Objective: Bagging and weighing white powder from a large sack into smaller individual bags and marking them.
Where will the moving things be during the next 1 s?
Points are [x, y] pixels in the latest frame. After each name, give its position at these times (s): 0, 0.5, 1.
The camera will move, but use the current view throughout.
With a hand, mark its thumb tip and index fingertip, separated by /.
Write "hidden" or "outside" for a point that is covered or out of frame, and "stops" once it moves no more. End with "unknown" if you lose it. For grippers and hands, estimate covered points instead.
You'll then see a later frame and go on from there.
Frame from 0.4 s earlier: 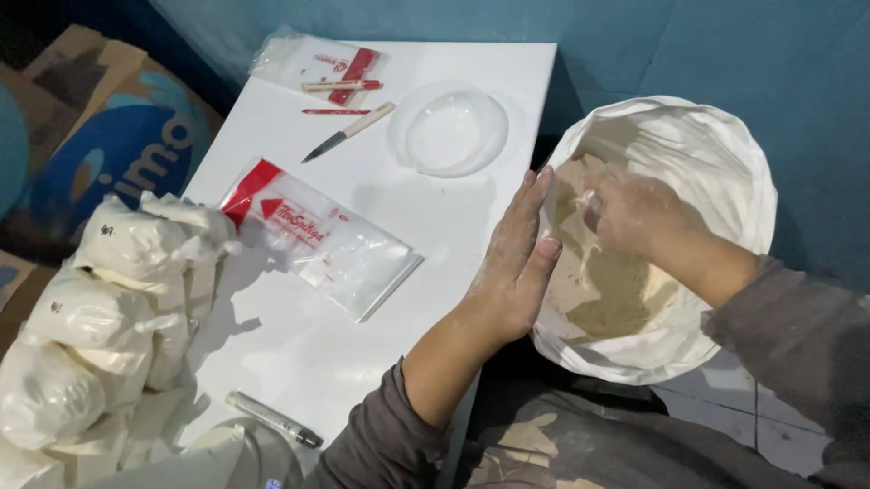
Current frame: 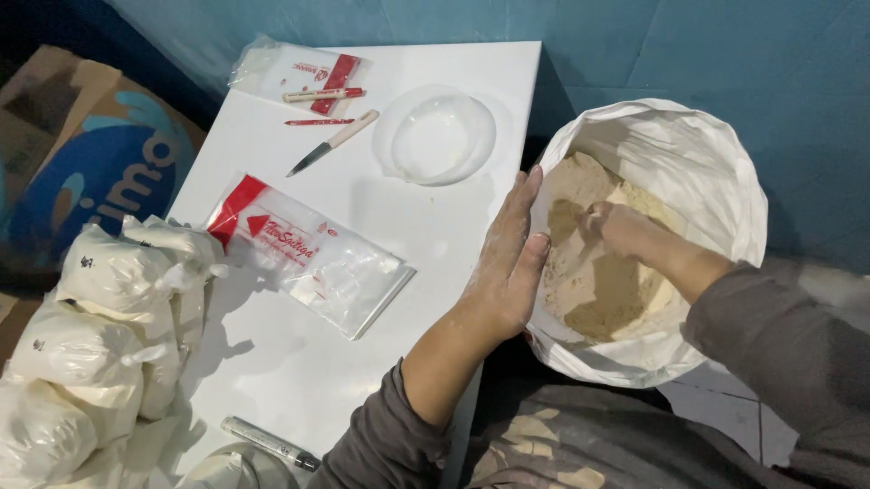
clear plastic scoop cup: [589, 227] [524, 245] outside
left hand: [540, 236]/[536, 174] [352, 470]/[346, 293] unknown
right hand: [577, 224]/[578, 216] [498, 195]/[498, 215] outside

